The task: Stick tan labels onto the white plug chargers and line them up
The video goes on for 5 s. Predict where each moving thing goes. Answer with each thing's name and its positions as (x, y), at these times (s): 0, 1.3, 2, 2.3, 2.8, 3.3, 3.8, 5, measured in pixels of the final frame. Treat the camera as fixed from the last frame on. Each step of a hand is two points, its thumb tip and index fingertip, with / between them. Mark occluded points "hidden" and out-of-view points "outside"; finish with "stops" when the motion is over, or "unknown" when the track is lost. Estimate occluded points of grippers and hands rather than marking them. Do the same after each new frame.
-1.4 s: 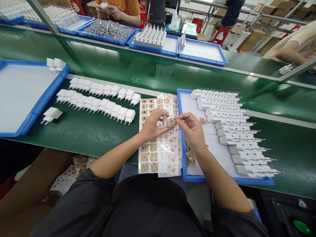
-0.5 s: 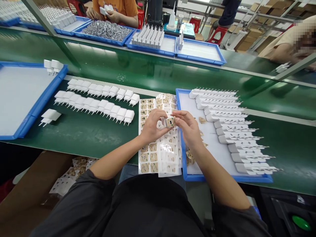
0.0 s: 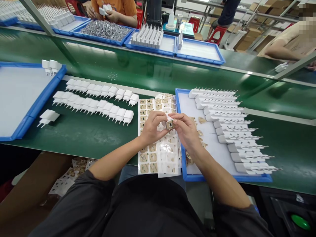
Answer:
white plug charger: (168, 122) (82, 115) (58, 118) stops
tan label: (169, 124) (190, 117) hidden hidden hidden hidden hidden hidden
tan label: hidden hidden hidden hidden hidden (165, 98) (167, 99) (186, 111)
left hand: (172, 127)/(168, 121) (92, 115)/(83, 112) (104, 109)/(102, 102) (161, 107)/(160, 102) (165, 108)/(163, 103) (165, 108)/(162, 99) (165, 109)/(162, 98) (168, 105)/(165, 96)
right hand: (173, 120)/(173, 119) (192, 118)/(193, 116) (174, 121)/(171, 115) (171, 109)/(170, 104) (168, 100)/(168, 100) (168, 99)/(167, 99) (170, 101)/(169, 101) (191, 109)/(192, 110)

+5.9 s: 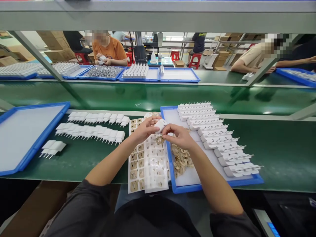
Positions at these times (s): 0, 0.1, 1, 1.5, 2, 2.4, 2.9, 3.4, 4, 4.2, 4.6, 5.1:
white plug charger: (160, 126) (155, 132) (149, 135) stops
tan label: (159, 139) (155, 143) (152, 134) (152, 134) (152, 135) (155, 130) (151, 134) (151, 134) (152, 135) (151, 137) (151, 138) (152, 140)
left hand: (160, 127)/(161, 118) (155, 136)/(155, 126) (152, 140)/(151, 131) (152, 141)/(151, 131) (152, 141)/(151, 131) (152, 139)/(150, 130) (152, 140)/(152, 129) (152, 140)/(152, 130) (152, 140)/(149, 132) (152, 140)/(148, 134) (152, 140)/(148, 136) (151, 139)/(147, 131)
right hand: (163, 136)/(164, 136) (159, 140)/(160, 140) (155, 131)/(157, 131) (154, 131)/(157, 131) (154, 132)/(156, 132) (157, 129)/(159, 128) (153, 131)/(157, 131) (153, 131)/(156, 131) (154, 131)/(155, 129) (151, 133)/(153, 131) (152, 133)/(153, 132) (153, 139)/(154, 139)

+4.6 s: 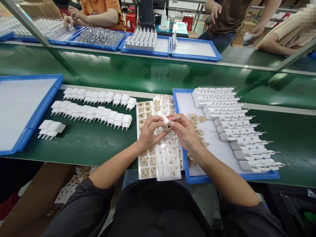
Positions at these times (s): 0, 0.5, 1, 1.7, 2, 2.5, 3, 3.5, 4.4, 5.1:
white plug charger: (166, 124) (166, 122) (119, 115) (65, 131) stops
tan label: (167, 127) (172, 132) (191, 112) hidden hidden hidden hidden hidden hidden hidden
tan label: hidden hidden hidden hidden hidden hidden hidden (161, 112) (167, 138) (177, 152)
glossy label backing strip: (167, 148) (167, 148) (167, 148) (167, 148) (167, 148) (167, 148) (165, 148) (166, 154) (169, 157) (171, 159)
left hand: (168, 130)/(165, 125) (167, 128)/(163, 119) (128, 115)/(123, 108) (109, 118)/(109, 111) (154, 109)/(153, 102) (161, 111)/(159, 102) (160, 112)/(160, 103) (164, 107)/(162, 105) (175, 109)/(176, 104) (198, 114)/(190, 107)
right hand: (171, 122)/(171, 121) (173, 131)/(173, 130) (194, 114)/(194, 111) (168, 124)/(165, 118) (166, 128)/(166, 117) (166, 128)/(166, 117) (166, 122)/(164, 114) (165, 111)/(164, 111) (171, 136)/(169, 136) (179, 147)/(177, 147)

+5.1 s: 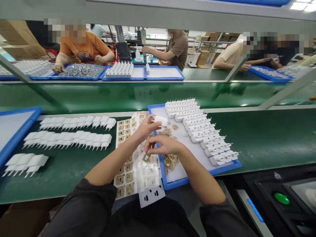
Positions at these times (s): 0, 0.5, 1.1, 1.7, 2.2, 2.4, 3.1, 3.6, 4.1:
white plug charger: (161, 121) (141, 134) stops
tan label: (147, 158) (141, 148) (145, 133) (144, 134) (144, 135) stops
left hand: (162, 122)/(158, 118) (145, 139)/(138, 131) (145, 138)/(142, 130) (145, 139)/(143, 131) (145, 139)/(143, 131) (145, 139)/(143, 132) (143, 139)/(140, 136) stops
right hand: (148, 153)/(147, 154) (143, 144)/(144, 143) (147, 130)/(149, 129) (147, 130)/(149, 130) (145, 131)/(148, 131) (146, 131)/(147, 130) (144, 132)/(144, 131) stops

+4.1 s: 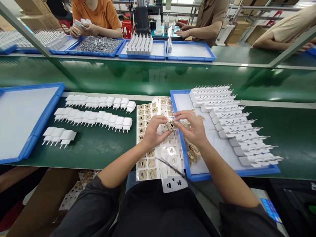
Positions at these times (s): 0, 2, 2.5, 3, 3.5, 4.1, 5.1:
white plug charger: (170, 125) (177, 122) (163, 113) (87, 129) (74, 132) (77, 136) (77, 136)
tan label: (171, 126) (177, 122) hidden hidden hidden hidden hidden
glossy label backing strip: (171, 158) (171, 158) (171, 158) (171, 158) (171, 158) (167, 148) (172, 164)
left hand: (172, 130)/(168, 123) (176, 129)/(173, 120) (170, 119)/(160, 107) (88, 131)/(83, 126) (78, 132)/(70, 126) (150, 118)/(153, 112) (158, 119)/(158, 116)

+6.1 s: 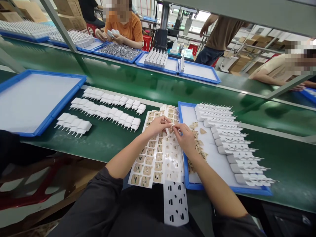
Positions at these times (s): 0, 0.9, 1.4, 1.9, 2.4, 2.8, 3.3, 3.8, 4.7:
white plug charger: hidden hidden hidden (205, 117) (180, 126) (178, 130) (177, 130) stops
tan label: (171, 128) (185, 123) (223, 116) (223, 117) (183, 136) (182, 133) (180, 130) (179, 130) (178, 131)
glossy label backing strip: (174, 172) (171, 160) (175, 169) stops
left hand: (172, 125)/(170, 123) (156, 114)/(158, 112) (185, 119)/(186, 113) (204, 120)/(204, 115) (181, 134)/(177, 124) (180, 137)/(185, 120) (181, 136)/(179, 127) stops
right hand: (175, 127)/(172, 128) (189, 123)/(190, 123) (229, 118)/(228, 118) (230, 119)/(228, 120) (188, 135)/(187, 135) (186, 130)/(187, 131) (186, 128)/(187, 129) (184, 128)/(185, 129) (182, 129)/(183, 129)

